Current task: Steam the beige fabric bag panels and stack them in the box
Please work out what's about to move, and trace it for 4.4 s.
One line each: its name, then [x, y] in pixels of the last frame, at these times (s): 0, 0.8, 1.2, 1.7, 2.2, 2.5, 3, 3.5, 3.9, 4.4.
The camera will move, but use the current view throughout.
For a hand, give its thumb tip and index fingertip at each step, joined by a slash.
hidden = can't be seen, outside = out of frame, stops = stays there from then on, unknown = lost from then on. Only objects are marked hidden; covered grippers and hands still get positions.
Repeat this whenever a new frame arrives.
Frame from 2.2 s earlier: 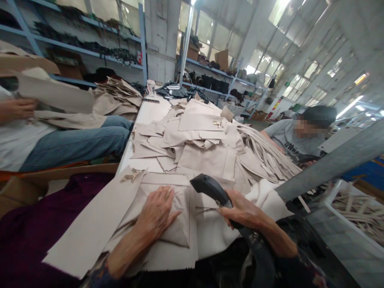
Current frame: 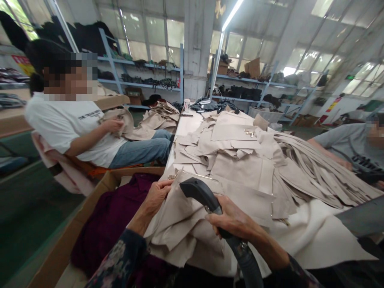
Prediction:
black handheld steamer: [207, 197] [201, 191] [196, 195] [210, 186] [226, 192] [224, 192] [225, 197] [214, 198] [206, 194] [201, 180]
beige fabric bag panel: [183, 224] [183, 224] [181, 225] [188, 224] [193, 224] [192, 223] [190, 224] [187, 225] [182, 224] [180, 219]
left hand: [176, 188]/[181, 182] [179, 190]/[180, 182] [178, 190]/[181, 182] [177, 191]/[180, 183] [188, 190]/[190, 184] [191, 194]/[189, 197] [190, 198]/[189, 199] [176, 201]/[180, 195] [174, 194]/[179, 187] [174, 193]/[178, 186]
right hand: [210, 218]/[207, 211] [201, 207]/[202, 205] [197, 209]/[196, 207] [210, 203]/[212, 202] [227, 211]/[231, 212] [226, 213]/[228, 213] [226, 216]/[229, 216] [217, 216]/[216, 212] [208, 212]/[204, 207] [200, 194]/[200, 193]

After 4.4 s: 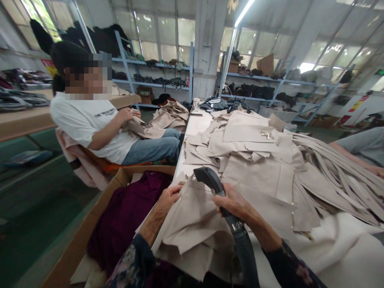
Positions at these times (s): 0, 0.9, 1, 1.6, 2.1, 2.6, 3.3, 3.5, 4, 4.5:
black handheld steamer: [215, 184] [223, 195] [231, 197] [277, 228] [276, 204] [284, 223] [244, 215] [273, 215] [283, 228] [279, 224]
beige fabric bag panel: [192, 224] [191, 233] [195, 234] [214, 240] [227, 239] [218, 239] [193, 229] [199, 230] [214, 226] [223, 213]
left hand: [186, 196]/[190, 188] [182, 197]/[185, 184] [183, 197]/[186, 187] [190, 199]/[190, 189] [192, 200]/[191, 193] [213, 217]/[224, 212] [203, 213]/[210, 219] [208, 214]/[213, 217] [228, 204]/[227, 198] [225, 192]/[225, 193]
right hand: [214, 199]/[214, 198] [224, 212]/[227, 212] [232, 218]/[236, 218] [281, 254]/[284, 255] [274, 218]/[275, 219] [295, 251]/[291, 243] [258, 239]/[255, 232] [279, 239]/[279, 237] [297, 260]/[294, 253] [293, 255]/[288, 248]

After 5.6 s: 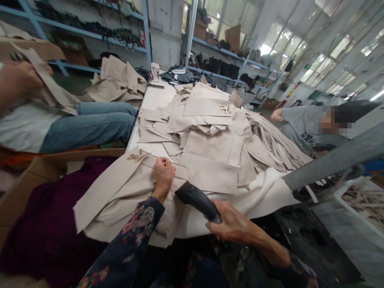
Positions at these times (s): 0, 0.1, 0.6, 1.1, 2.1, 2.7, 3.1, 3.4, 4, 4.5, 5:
black handheld steamer: [201, 202] [210, 188] [226, 183] [203, 162] [245, 175] [223, 196] [251, 191] [251, 192] [211, 194] [217, 185] [210, 165]
beige fabric bag panel: [132, 198] [132, 196] [89, 207] [85, 233] stops
beige fabric bag panel: [212, 158] [212, 158] [212, 158] [212, 158] [186, 177] [190, 172] [183, 175] [152, 149] [154, 176] [151, 176] [153, 164]
left hand: [170, 160]/[171, 159] [177, 162]/[178, 162] [141, 170]/[139, 170] [166, 167]/[168, 171] [150, 178]/[148, 184] [188, 184]/[189, 175] [186, 185]/[185, 187] [176, 151]/[185, 144] [184, 196]/[188, 187] [184, 196]/[188, 189] [179, 167]/[178, 165]
right hand: [212, 225]/[212, 219] [215, 209]/[215, 204] [231, 203]/[231, 200] [202, 174]/[203, 172] [243, 194]/[247, 196] [228, 220]/[230, 216] [249, 211]/[253, 213] [251, 218]/[254, 219] [215, 215]/[216, 210] [221, 206]/[221, 203] [211, 184]/[212, 180]

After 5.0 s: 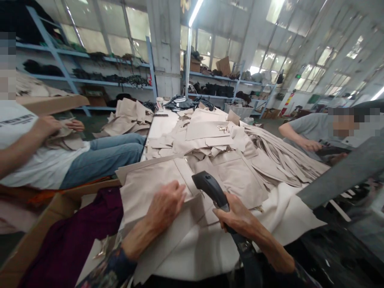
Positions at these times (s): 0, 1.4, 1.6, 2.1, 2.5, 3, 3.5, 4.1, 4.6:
black handheld steamer: [214, 190] [204, 209] [201, 205] [259, 196] [247, 213] [205, 222] [207, 196] [219, 213] [220, 217]
beige fabric bag panel: [157, 196] [168, 267] outside [114, 180] [157, 222] [156, 218] [155, 222] [155, 219] [155, 218]
left hand: [183, 195]/[183, 191] [171, 214]/[177, 203] [175, 228]/[181, 216] [142, 143]/[160, 132] [187, 236]/[195, 232] [165, 210]/[171, 205] [164, 211]/[171, 205] [178, 210]/[190, 204] [180, 209]/[183, 210]
right hand: [216, 210]/[217, 207] [212, 242]/[209, 235] [207, 238]/[208, 232] [258, 228]/[269, 238] [253, 245]/[258, 246] [213, 249]/[213, 242] [208, 220]/[210, 216] [224, 236]/[226, 233] [228, 245]/[229, 241]

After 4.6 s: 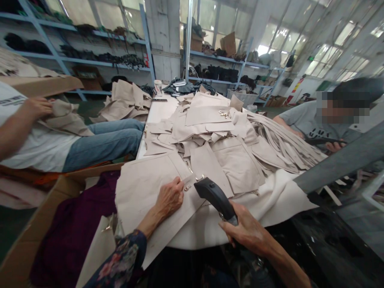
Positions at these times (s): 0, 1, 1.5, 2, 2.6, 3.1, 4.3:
black handheld steamer: [217, 198] [204, 195] [219, 184] [238, 185] [203, 197] [217, 196] [215, 183]
beige fabric bag panel: [155, 198] [150, 201] [153, 199] [157, 178] [154, 182] [154, 181] [165, 195]
left hand: [179, 191]/[182, 192] [170, 186]/[177, 185] [184, 189]/[182, 186] [186, 189]/[191, 189] [178, 196]/[183, 189] [178, 195]/[182, 188] [164, 154]/[164, 153]
right hand: [223, 223]/[224, 219] [210, 217]/[211, 212] [222, 206]/[224, 205] [241, 212]/[245, 213] [209, 218]/[211, 213] [221, 220]/[223, 216] [219, 208]/[217, 201]

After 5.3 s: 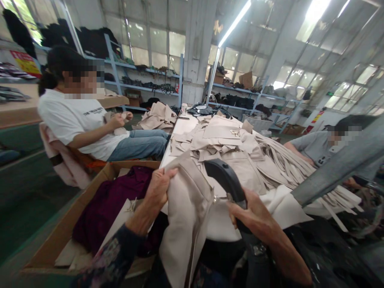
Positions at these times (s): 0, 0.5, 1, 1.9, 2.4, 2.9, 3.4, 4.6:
black handheld steamer: [228, 181] [241, 194] [230, 190] [213, 199] [210, 202] [221, 195] [239, 182] [245, 194]
beige fabric bag panel: [187, 176] [188, 175] [182, 190] [180, 192] [180, 192] [180, 192] hidden hidden
right hand: [227, 203]/[230, 204] [240, 215]/[245, 219] [231, 208]/[234, 210] [213, 219]/[222, 228] [210, 223]/[219, 231] [224, 214]/[226, 215] [238, 199]/[242, 200] [243, 212]/[248, 217]

